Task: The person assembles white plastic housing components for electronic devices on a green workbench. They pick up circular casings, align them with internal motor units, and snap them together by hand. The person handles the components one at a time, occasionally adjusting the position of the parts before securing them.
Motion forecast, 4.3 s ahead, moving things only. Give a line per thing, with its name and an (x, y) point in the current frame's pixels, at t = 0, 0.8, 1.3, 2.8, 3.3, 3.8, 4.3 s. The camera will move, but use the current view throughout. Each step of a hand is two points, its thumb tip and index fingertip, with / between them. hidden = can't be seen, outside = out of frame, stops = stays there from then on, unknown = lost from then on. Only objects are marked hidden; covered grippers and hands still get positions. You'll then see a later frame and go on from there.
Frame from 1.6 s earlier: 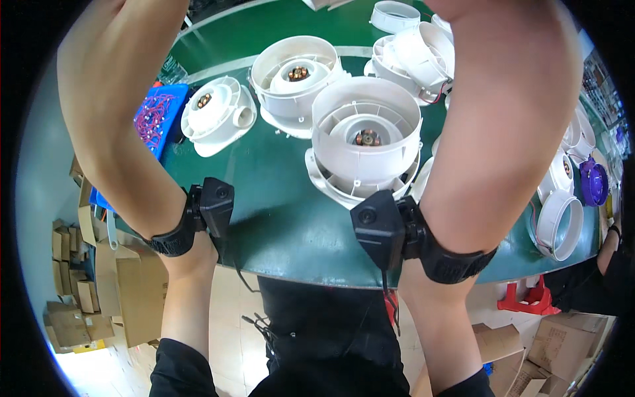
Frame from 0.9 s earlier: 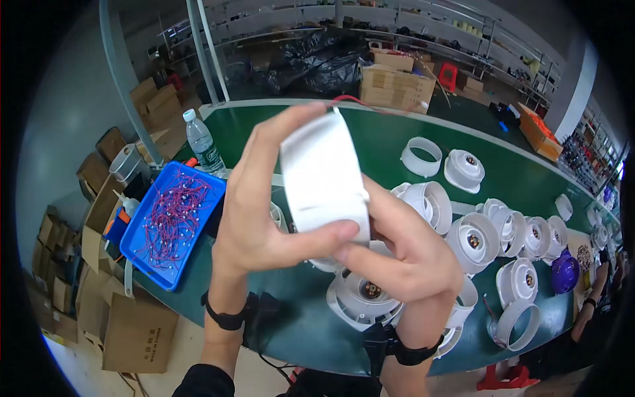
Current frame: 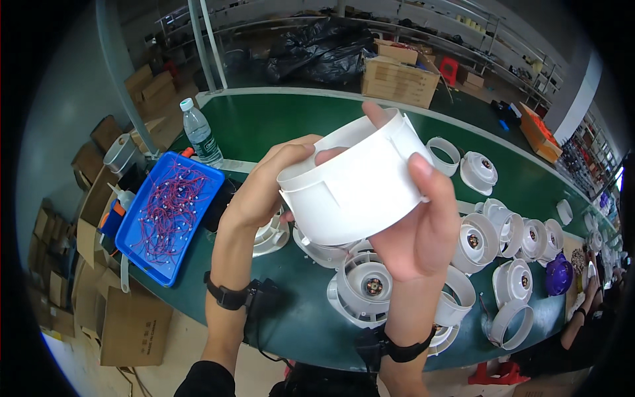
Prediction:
white plastic ring casing with red wire: (352, 179) (280, 143) (334, 131) stops
white motor base unit: (270, 234) (270, 234) (264, 223) (374, 140) (386, 158) stops
white plastic ring casing with red wire: (322, 248) (322, 248) (322, 248) (322, 248) (329, 234) (276, 222) (178, 223)
left hand: (305, 142)/(329, 150) (257, 150)/(246, 143) (255, 251)/(265, 191) (354, 149)/(352, 132) (322, 210)/(329, 197) (252, 187)/(271, 179) (262, 158)/(276, 134)
right hand: (424, 139)/(363, 116) (357, 194)/(359, 154) (376, 215)/(365, 176) (387, 257)/(372, 216) (410, 268)/(392, 225) (395, 248)/(377, 210) (314, 198)/(335, 142)

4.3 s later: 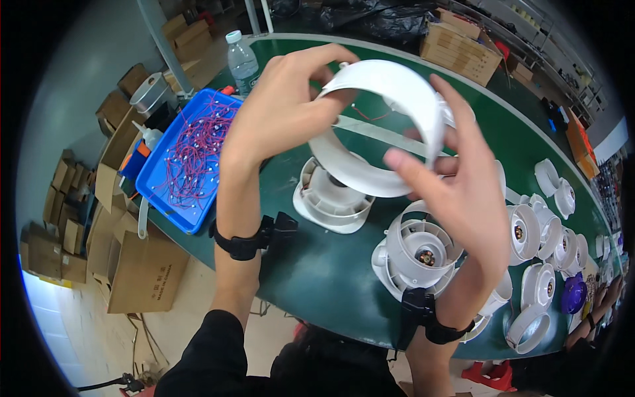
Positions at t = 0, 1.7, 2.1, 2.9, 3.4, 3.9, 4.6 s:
white plastic ring casing with red wire: (377, 127) (472, 98) (449, 82) (455, 82) (490, 157) (498, 135) (389, 94)
left hand: (334, 96)/(353, 73) (419, 124)/(395, 41) (433, 167)/(399, 27) (444, 162)/(370, 12) (417, 227)/(493, 115) (437, 186)/(466, 74) (342, 70)/(357, 60)
right hand: (402, 151)/(427, 95) (454, 166)/(479, 136) (455, 179)/(460, 143) (462, 178)/(460, 158) (524, 157)/(499, 165) (504, 180)/(501, 174) (484, 133)/(474, 122)

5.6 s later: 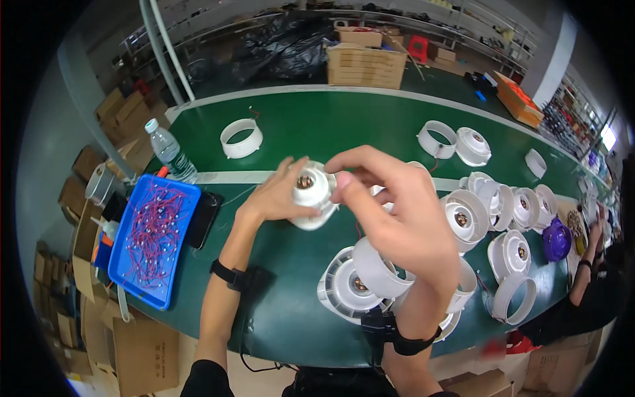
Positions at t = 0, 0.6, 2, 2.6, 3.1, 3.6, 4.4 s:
white motor base unit: (310, 194) (343, 134) stops
white plastic ring casing with red wire: (382, 268) (382, 268) (369, 145) (345, 198) (390, 233) (408, 248) (390, 238)
left hand: (313, 213)/(304, 157) (314, 180)/(321, 156) (325, 211)/(320, 184) (340, 218)/(329, 114) (384, 254)/(361, 118) (195, 241)/(197, 227) (191, 243)/(189, 226)
right hand: (348, 179)/(337, 174) (345, 191)/(334, 177) (432, 120)/(395, 120) (347, 218)/(343, 221) (401, 213)/(374, 205) (417, 228)/(396, 206) (407, 234)/(400, 198)

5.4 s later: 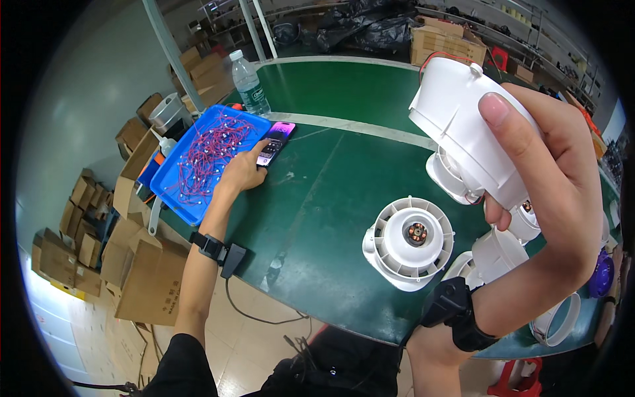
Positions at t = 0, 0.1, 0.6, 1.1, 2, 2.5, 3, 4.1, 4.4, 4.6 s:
white plastic ring casing with red wire: (474, 129) (471, 129) (455, 116) (436, 90) (429, 32) (425, 70) (334, 88) (376, 82) stops
white motor base unit: (409, 242) (409, 242) (409, 242) (409, 242) (409, 242) (409, 242) (409, 242) (409, 176) (390, 125) (425, 90)
left hand: (260, 170)/(266, 143) (260, 170)/(269, 142) (272, 110)/(278, 83) (467, 92)/(434, 44) (401, 40)/(424, 28) (367, 67)/(369, 41) (320, 102)/(322, 108) (382, 159)/(386, 155) (357, 122)/(353, 118) (394, 132)/(389, 106)
right hand: (496, 103)/(490, 95) (488, 98)/(485, 90) (473, 90)/(462, 94) (478, 100)/(474, 73) (465, 70)/(434, 115) (466, 38)/(441, 39) (495, 41)/(488, 24) (491, 47)/(475, 21) (490, 39)/(471, 24) (495, 41)/(472, 24)

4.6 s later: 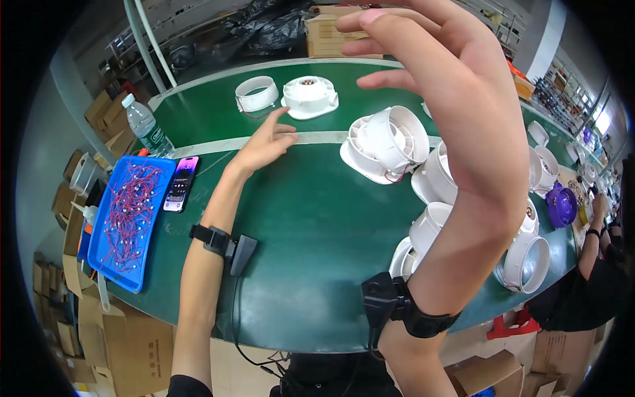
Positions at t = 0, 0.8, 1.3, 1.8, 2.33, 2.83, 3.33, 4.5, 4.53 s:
white plastic ring casing with red wire: (397, 137) (351, 132) (296, 156) (218, 93) outside hidden hidden hidden hidden
white motor base unit: (371, 152) (374, 151) (341, 176) (316, 180) stops
left hand: (297, 137)/(288, 109) (349, 161)/(352, 139) (327, 185)/(322, 169) (270, 134)/(257, 122) (274, 80)/(266, 37) (322, 137)/outside (290, 92)/outside (166, 26)/(209, 15) (159, 29)/(211, 16)
right hand: (372, 5)/outside (370, 21)/(346, 10) (370, 16)/(347, 9) (359, 42)/(347, 30) (367, 9)/outside (348, 70)/(305, 41) (311, 63)/(296, 62) (351, 44)/outside (342, 35)/outside

